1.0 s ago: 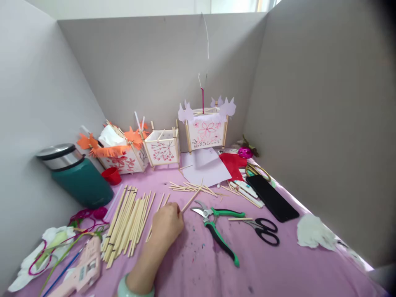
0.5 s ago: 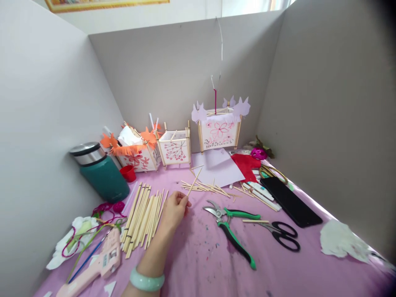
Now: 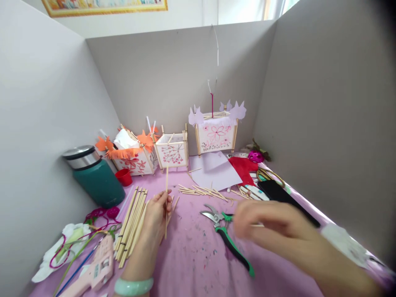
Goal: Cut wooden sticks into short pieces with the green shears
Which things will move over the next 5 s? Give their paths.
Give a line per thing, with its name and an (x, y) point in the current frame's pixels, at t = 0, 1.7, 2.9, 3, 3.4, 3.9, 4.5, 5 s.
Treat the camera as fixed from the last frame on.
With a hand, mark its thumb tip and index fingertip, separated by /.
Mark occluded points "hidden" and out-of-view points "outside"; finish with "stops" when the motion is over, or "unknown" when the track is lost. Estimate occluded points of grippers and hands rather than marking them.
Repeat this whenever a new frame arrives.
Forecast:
green-handled shears: (223, 226) (216, 193) (218, 194) (218, 194) (218, 194) (216, 197) stops
wooden stick: (166, 200) hidden (165, 188) (165, 187) (177, 191) (181, 188) (170, 201) (170, 207)
wooden stick: (171, 216) hidden (178, 206) (178, 203) (183, 203) (185, 202) (171, 198) (169, 226)
right hand: (239, 225)/(231, 219) (214, 209)/(210, 187) (211, 203)/(212, 182) (211, 203)/(212, 182) (210, 203)/(212, 183) (209, 206)/(211, 184) (210, 206)/(212, 183) (213, 211)/(209, 184)

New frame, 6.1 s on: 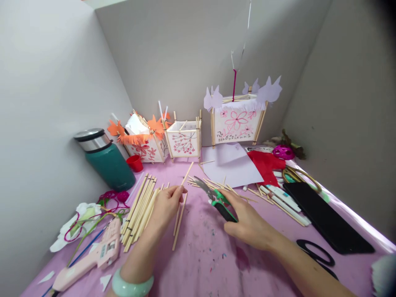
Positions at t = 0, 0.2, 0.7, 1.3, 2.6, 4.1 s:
green-handled shears: (220, 203) (220, 201) (222, 207) (218, 212) stops
wooden stick: (178, 192) (174, 196) (184, 197) (189, 201) (196, 199) (198, 199)
left hand: (185, 186)/(188, 196) (179, 189)/(181, 200) (194, 188)/(195, 191) (197, 195)/(201, 200) (198, 198)/(198, 211) (202, 197)/(201, 212)
right hand: (230, 223)/(210, 186) (229, 221)/(214, 185) (233, 230)/(214, 193) (231, 236)/(213, 202) (228, 234)/(214, 204) (226, 230)/(214, 202)

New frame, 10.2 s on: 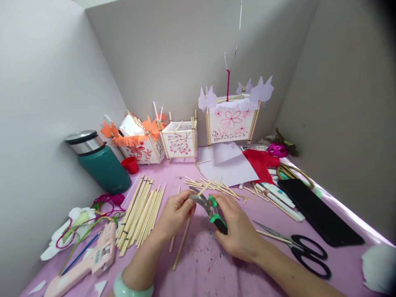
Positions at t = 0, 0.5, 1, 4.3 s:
green-handled shears: (214, 212) (215, 213) (215, 214) (221, 215)
left hand: (197, 196)/(194, 210) (198, 196)/(199, 205) (198, 196)/(196, 210) (193, 192)/(195, 196)

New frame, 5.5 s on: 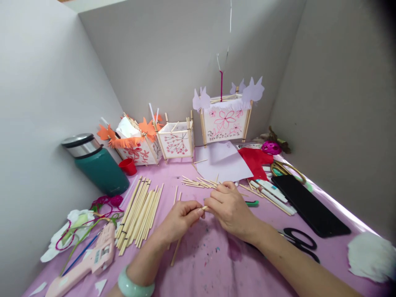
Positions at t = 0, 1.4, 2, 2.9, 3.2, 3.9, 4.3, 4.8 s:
green-handled shears: (251, 205) (224, 194) (214, 197) (215, 203) (213, 206) stops
wooden stick: (202, 210) (183, 201) (182, 200) (181, 200) (179, 201) (177, 203) (179, 199) (179, 198)
left hand: (207, 210)/(202, 222) (197, 197)/(199, 193) (196, 196)/(198, 205) (188, 191)/(193, 198) (188, 194)/(194, 195) (187, 194)/(190, 204) (187, 193)/(192, 199) (186, 191)/(188, 192)
right hand: (206, 204)/(209, 209) (238, 200)/(244, 215) (212, 219)/(194, 195) (213, 212)/(208, 189) (215, 214)/(207, 192) (216, 218)/(206, 198) (221, 215)/(210, 201) (218, 217)/(206, 193)

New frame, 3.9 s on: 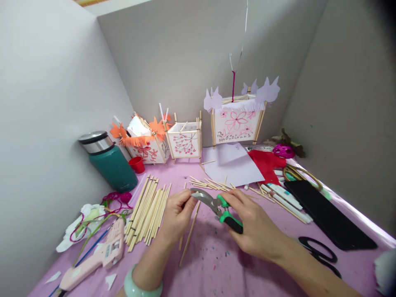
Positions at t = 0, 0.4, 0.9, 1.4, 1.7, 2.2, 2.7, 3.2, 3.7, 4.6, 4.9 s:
green-handled shears: (223, 210) (225, 207) (224, 208) (223, 209) (223, 209) (222, 209) (230, 194) stops
wooden stick: (187, 203) (189, 199) (189, 198) (189, 198) (189, 198) (188, 198) (170, 190) (169, 202) (164, 227) hidden hidden
bunch of wooden sticks: (157, 214) (157, 214) (157, 214) (157, 214) (157, 214) (157, 214) (157, 214) (157, 214) (159, 204) (172, 218) (172, 218)
left hand: (198, 195)/(201, 205) (198, 193)/(202, 199) (197, 191)/(198, 192) (197, 192)/(198, 194) (196, 192)/(198, 195) (196, 190)/(198, 195) (181, 180)/(184, 180) (174, 196)/(175, 193) (167, 198)/(155, 197) (165, 203)/(165, 204) (158, 205)/(157, 203)
right hand: (227, 221)/(217, 200) (232, 218)/(220, 203) (229, 221)/(217, 195) (227, 222)/(216, 199) (227, 219)/(217, 198) (226, 222)/(216, 200) (227, 206)/(232, 186) (228, 203)/(232, 191) (229, 202)/(229, 193) (227, 205)/(224, 198) (223, 209)/(219, 203)

